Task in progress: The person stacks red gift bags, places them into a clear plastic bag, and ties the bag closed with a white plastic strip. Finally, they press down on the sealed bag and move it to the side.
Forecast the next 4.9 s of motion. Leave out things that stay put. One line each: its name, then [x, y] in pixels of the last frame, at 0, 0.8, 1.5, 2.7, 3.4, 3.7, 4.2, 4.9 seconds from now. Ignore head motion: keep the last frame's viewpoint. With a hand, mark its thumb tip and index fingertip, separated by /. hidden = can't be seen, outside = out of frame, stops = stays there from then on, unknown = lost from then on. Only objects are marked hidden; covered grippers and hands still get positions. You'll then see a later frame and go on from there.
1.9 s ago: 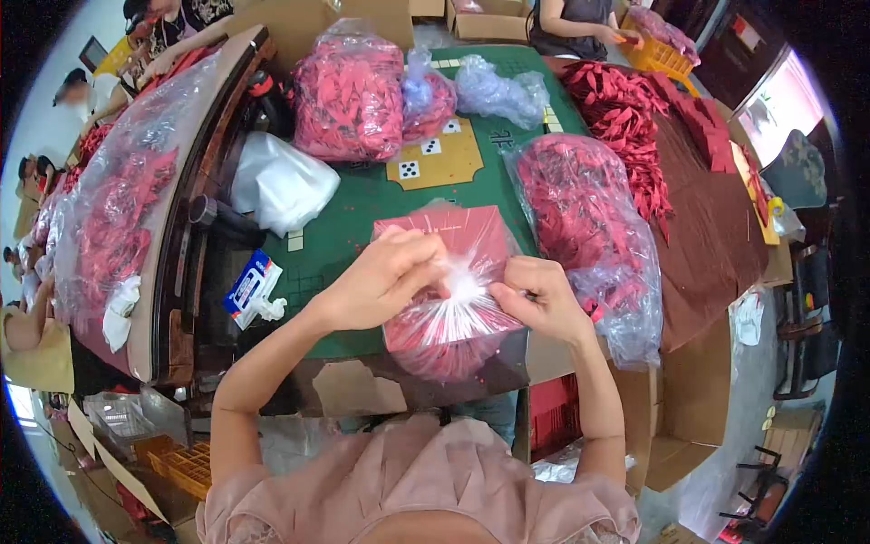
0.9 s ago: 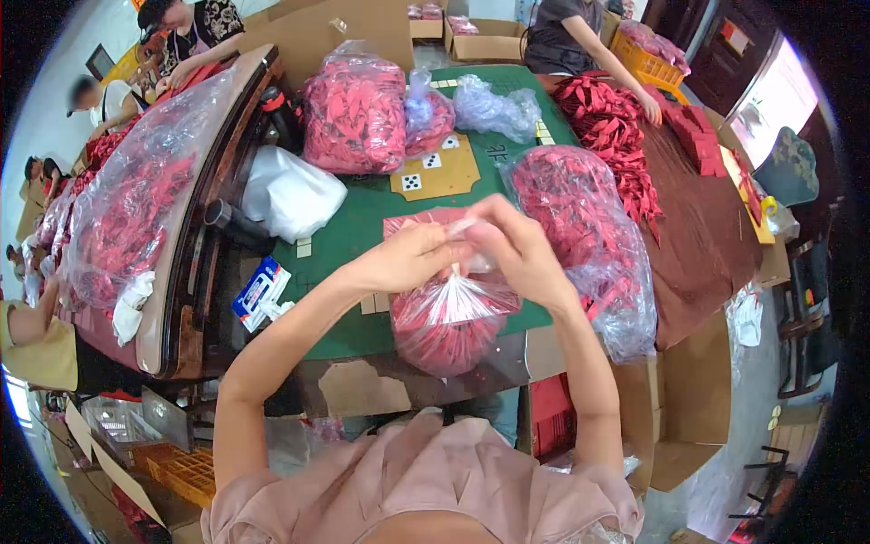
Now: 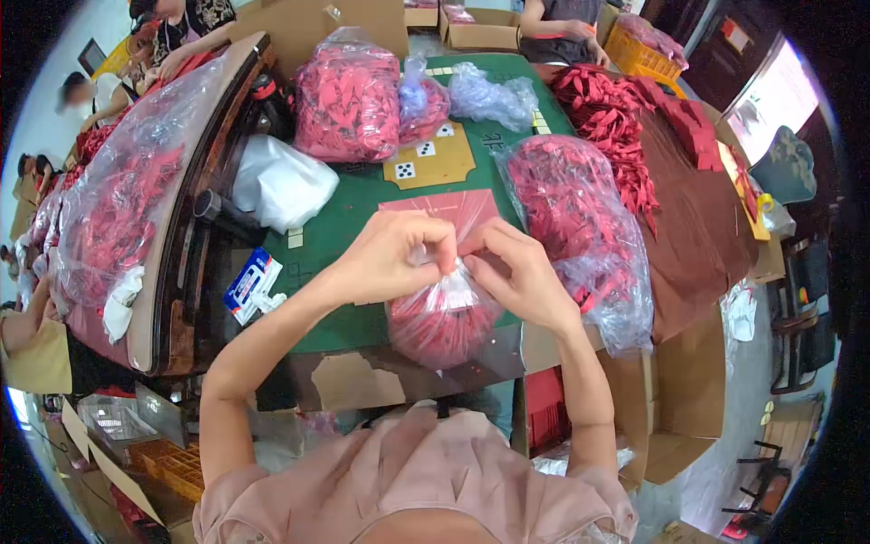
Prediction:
clear plastic bag of stacked red gift bags: [442, 283] [444, 280] [443, 279] [444, 276] [439, 271] [423, 271] [408, 275] [412, 274]
left hand: [449, 273]/[439, 271] [454, 259]/[454, 250] [451, 263]/[448, 254] [446, 266]/[446, 256] [322, 207]/[337, 194] [373, 224]/[383, 205] [383, 211]/[392, 212] [377, 208]/[387, 211]
right hand: [475, 267]/[476, 256] [473, 261]/[468, 250] [480, 268]/[481, 251] [481, 261]/[477, 249] [536, 225]/[529, 216] [457, 214]/[446, 198] [409, 227]/[392, 209] [407, 228]/[389, 212]

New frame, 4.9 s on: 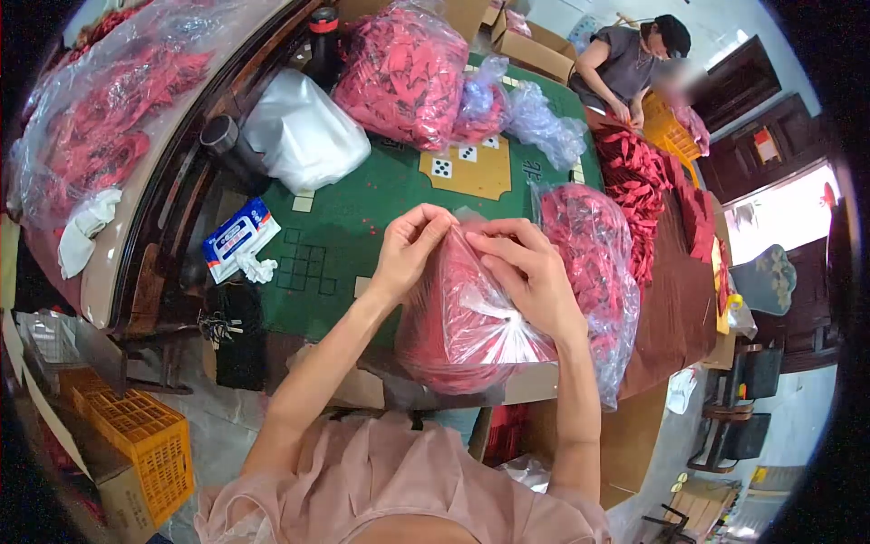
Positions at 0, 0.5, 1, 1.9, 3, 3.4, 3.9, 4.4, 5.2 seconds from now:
clear plastic bag of stacked red gift bags: [470, 307] [502, 317] [451, 288] [413, 286] [491, 292] [484, 296] [482, 306] stops
left hand: [447, 220]/[454, 226] [416, 226]/[424, 203] [388, 279]/[405, 278] [362, 279]/[380, 287] [450, 302]/[437, 256] [430, 308]/[412, 274] [393, 268]/[406, 264] [431, 272]/[425, 252] [447, 273]/[437, 251]
right hand: [487, 262]/[476, 238] [581, 272]/[577, 254] [511, 309]/[492, 289] [484, 291]/[480, 267] [433, 336]/[455, 315] [445, 349]/[447, 333] [544, 398]/[523, 399] [553, 322]/[540, 306] [542, 305]/[542, 295]

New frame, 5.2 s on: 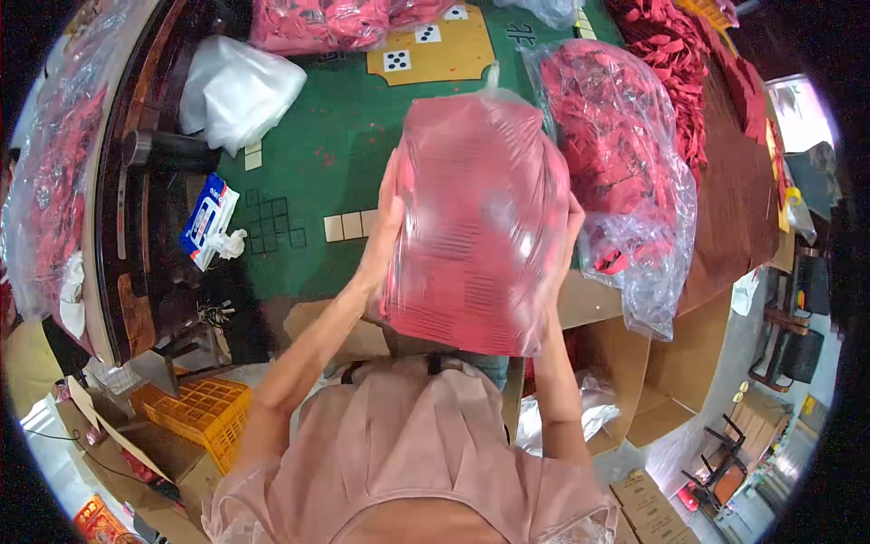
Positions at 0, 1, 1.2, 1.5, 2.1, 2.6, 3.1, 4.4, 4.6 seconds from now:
clear plastic bag of stacked red gift bags: [476, 223] [468, 221] [468, 224] [463, 225] [463, 226] [459, 224] [448, 225] [458, 218] [455, 220]
left hand: [394, 197]/[396, 165] [373, 215]/[385, 196] [383, 220]/[414, 215] [361, 191]/[382, 180] [401, 141]/[408, 116] [402, 96]/[431, 90] [375, 107]/[407, 112] [375, 211]/[394, 202] [358, 194]/[382, 185]
right hand: [555, 212]/[558, 194] [551, 256]/[534, 233] [531, 261]/[516, 245] [573, 245]/[552, 219] [561, 178]/[543, 165] [565, 147]/[540, 131] [574, 174]/[557, 158] [533, 230]/[535, 204] [548, 230]/[533, 209]

